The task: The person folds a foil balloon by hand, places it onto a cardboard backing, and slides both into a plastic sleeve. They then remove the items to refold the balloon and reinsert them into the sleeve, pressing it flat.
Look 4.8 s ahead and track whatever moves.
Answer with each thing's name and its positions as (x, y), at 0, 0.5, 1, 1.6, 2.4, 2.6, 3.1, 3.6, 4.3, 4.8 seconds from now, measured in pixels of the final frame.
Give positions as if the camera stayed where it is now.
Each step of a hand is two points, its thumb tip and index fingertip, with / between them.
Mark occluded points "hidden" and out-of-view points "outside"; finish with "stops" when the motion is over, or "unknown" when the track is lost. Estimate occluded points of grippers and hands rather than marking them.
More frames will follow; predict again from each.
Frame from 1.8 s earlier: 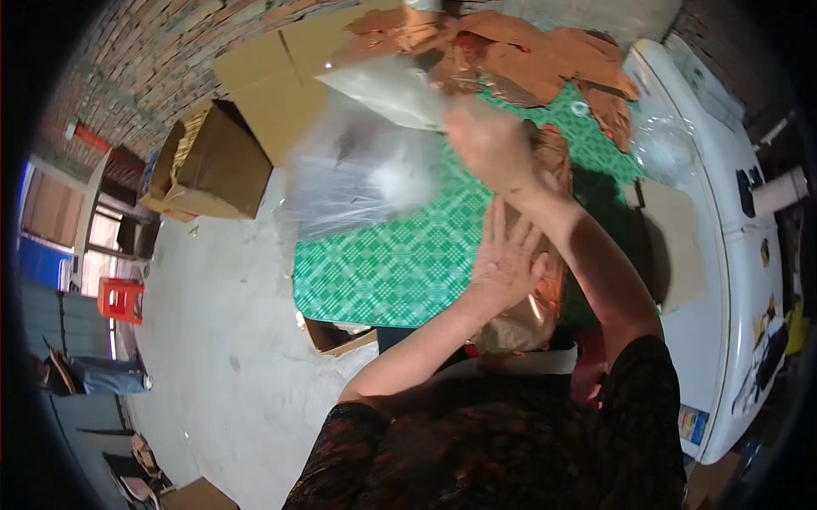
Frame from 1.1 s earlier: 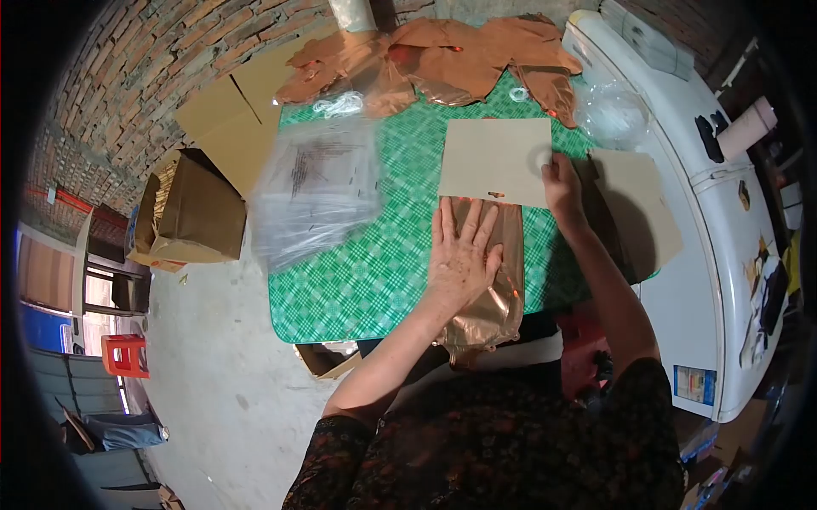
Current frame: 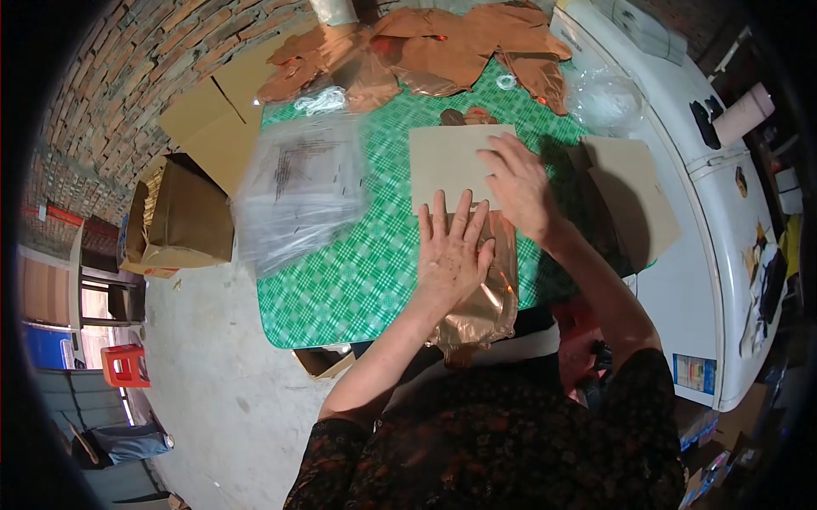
copper foil balloon: (495, 237) (495, 237) (495, 237) (495, 237) (495, 237) (495, 237) (495, 237) (479, 181) (478, 155) (476, 162)
left hand: (490, 242)/(482, 201) (486, 239)/(480, 199) (468, 172)/(463, 133) (476, 184)/(469, 150) (483, 195)/(469, 150) (484, 194)/(470, 151) (483, 196)/(472, 153) (459, 160)/(463, 150) (454, 160)/(459, 160) (464, 189)/(462, 174)
right hand: (490, 178)/(484, 152) (467, 171)/(454, 148) (470, 171)/(464, 147) (502, 304)/(490, 266) (456, 340)/(420, 292) (470, 386)/(433, 356) (490, 311)/(474, 294) (518, 189)/(509, 199) (496, 131)/(488, 136) (505, 191)/(501, 192)

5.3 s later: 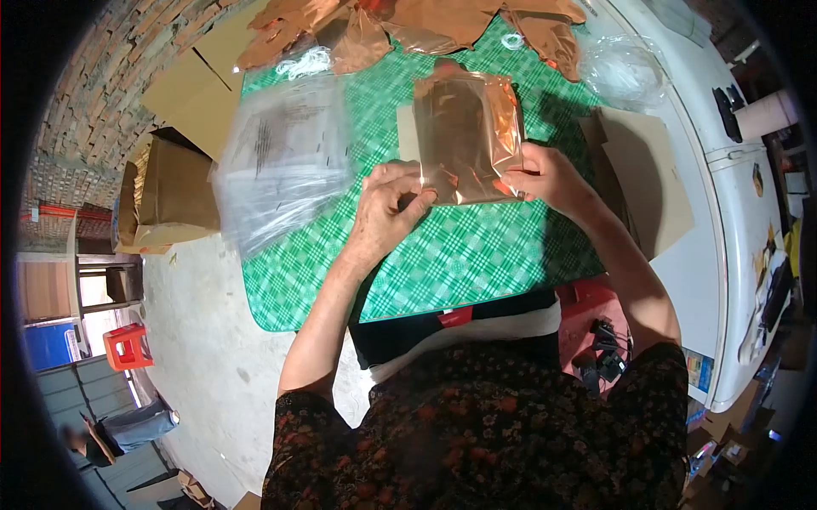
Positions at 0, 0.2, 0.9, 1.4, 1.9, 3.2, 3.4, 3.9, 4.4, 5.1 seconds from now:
copper foil balloon: (468, 139) (469, 139) (455, 143) (461, 145) (463, 143) (465, 146) (463, 142) (461, 143) (461, 143) (450, 206)
cardboard backing card: (460, 153) (460, 153) (452, 164) (459, 159) (457, 159) (463, 160) (464, 160) (464, 162) (465, 162) (449, 231)
left hand: (433, 200)/(425, 194) (428, 196)/(422, 196) (421, 203)/(415, 206) (416, 196)/(411, 185) (469, 194)/(458, 143) unknown
right hand: (502, 176)/(506, 174) (506, 192)/(511, 186) (503, 176)/(525, 182) (503, 176)/(523, 182) (503, 180)/(516, 180) (512, 204)/(517, 185) (481, 228)/(488, 180) (480, 231)/(486, 184) (497, 154)/(506, 115) (479, 209)/(490, 167)

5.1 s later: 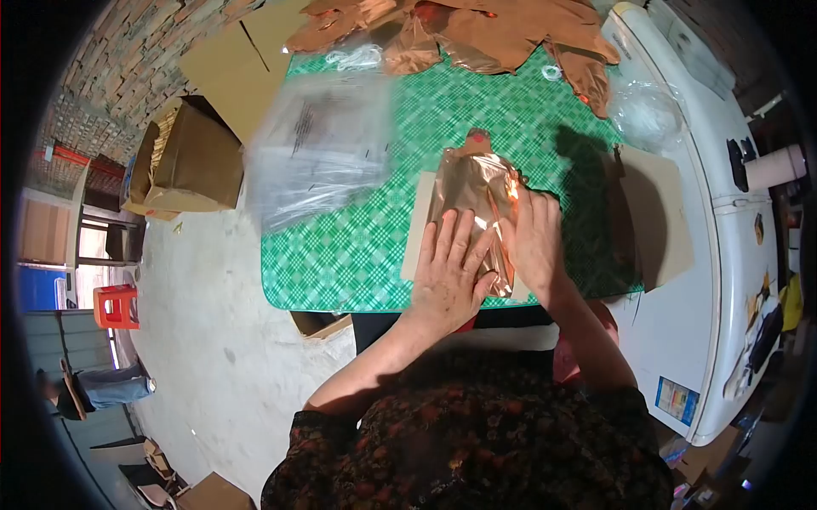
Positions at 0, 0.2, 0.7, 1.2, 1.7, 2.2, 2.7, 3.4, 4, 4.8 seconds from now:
copper foil balloon: (476, 214) (473, 219) (476, 223) (476, 223) (476, 223) (476, 223) (476, 223) (478, 221) (479, 221) (470, 254)
left hand: (492, 275)/(490, 228) (488, 279)/(486, 232) (487, 281)/(475, 239) (489, 279)/(485, 231) (483, 274)/(474, 224) (464, 230)/(462, 184) (461, 230)/(460, 187) unknown
right hand: (503, 221)/(519, 185) (500, 230)/(514, 191) (446, 251)/(421, 220) (462, 147)/(449, 116) (472, 208)/(452, 175) (472, 203)/(459, 167) (481, 296)/(481, 237) (477, 180)/(494, 161) (477, 167)/(490, 167) (498, 282)/(503, 287)

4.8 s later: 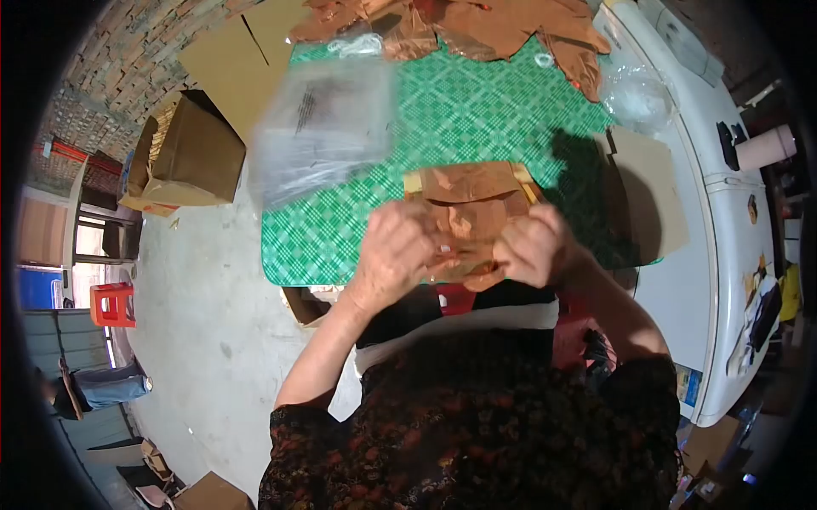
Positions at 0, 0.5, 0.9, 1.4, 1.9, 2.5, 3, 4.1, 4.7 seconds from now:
copper foil balloon: (470, 219) (483, 224) (491, 219) (496, 229) (508, 234) (511, 267) stops
cardboard backing card: (470, 217) (474, 229) (472, 225) (468, 226) (470, 226) (467, 228) (470, 232) (613, 243) (498, 187)
left hand: (439, 257)/(444, 236) (451, 204)/(457, 157) (487, 197)/(508, 168) (485, 229)/(516, 203) (487, 251)/(515, 223) (484, 260)/(513, 228) (481, 265)/(518, 236) (482, 270)/(515, 242) (375, 210)/(397, 189)
right hand: (498, 247)/(503, 250) (493, 282)/(502, 288) (488, 285)/(497, 280) (485, 289)/(491, 275) (493, 286)/(495, 287) (532, 272)/(525, 254) (531, 281)/(528, 272) (707, 284)/(709, 262) (566, 153)/(567, 148)

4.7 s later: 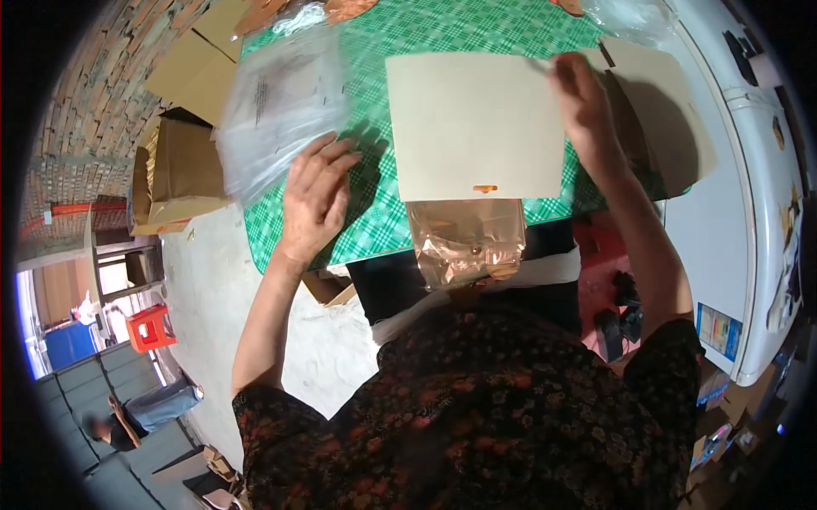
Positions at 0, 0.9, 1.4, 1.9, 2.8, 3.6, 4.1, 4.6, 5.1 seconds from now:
copper foil balloon: (468, 240) (468, 240) (468, 240) (452, 246) (447, 180) (450, 168) (458, 175) (456, 172) (450, 170)
cardboard backing card: (477, 126) (462, 153) (459, 156) (453, 157) (449, 160) (449, 151) stops
left hand: (339, 182)/(356, 154) (423, 200)/(442, 176) (419, 206)/(441, 182) (387, 236)/(419, 205) (421, 213)/(414, 207) (486, 252)/(478, 182) (477, 240)/(481, 177) (481, 235)/(485, 178) (483, 236)/(482, 187)
right hand: (548, 72)/(550, 66) (518, 96)/(515, 71) (528, 237)/(513, 222) (519, 232)/(503, 216) (509, 196)/(510, 182) (505, 180)/(503, 169) (475, 239)/(477, 191) (495, 182)/(483, 152) (462, 173)/(447, 147)

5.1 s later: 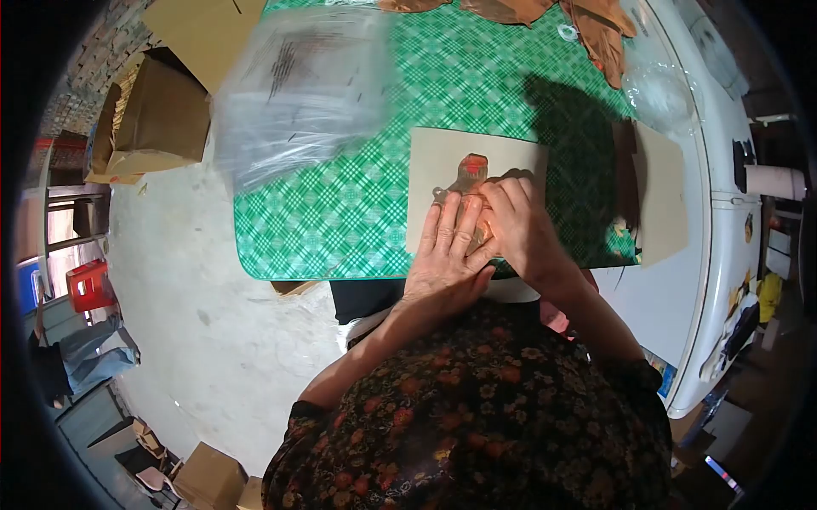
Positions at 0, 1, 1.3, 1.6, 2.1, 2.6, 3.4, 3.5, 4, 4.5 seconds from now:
copper foil balloon: (472, 208) (474, 200) (478, 199) (478, 200) (477, 201) (475, 201) (475, 214) (475, 216) (477, 223) (488, 223)
right hand: (488, 217)/(483, 191) (480, 208)/(481, 182) (487, 218)/(504, 196) (488, 219)/(504, 203) (487, 212)/(499, 196) (486, 211)/(479, 175) (483, 213)/(478, 188) (482, 211)/(478, 194) (482, 196)/(481, 195) (500, 193)/(496, 182)

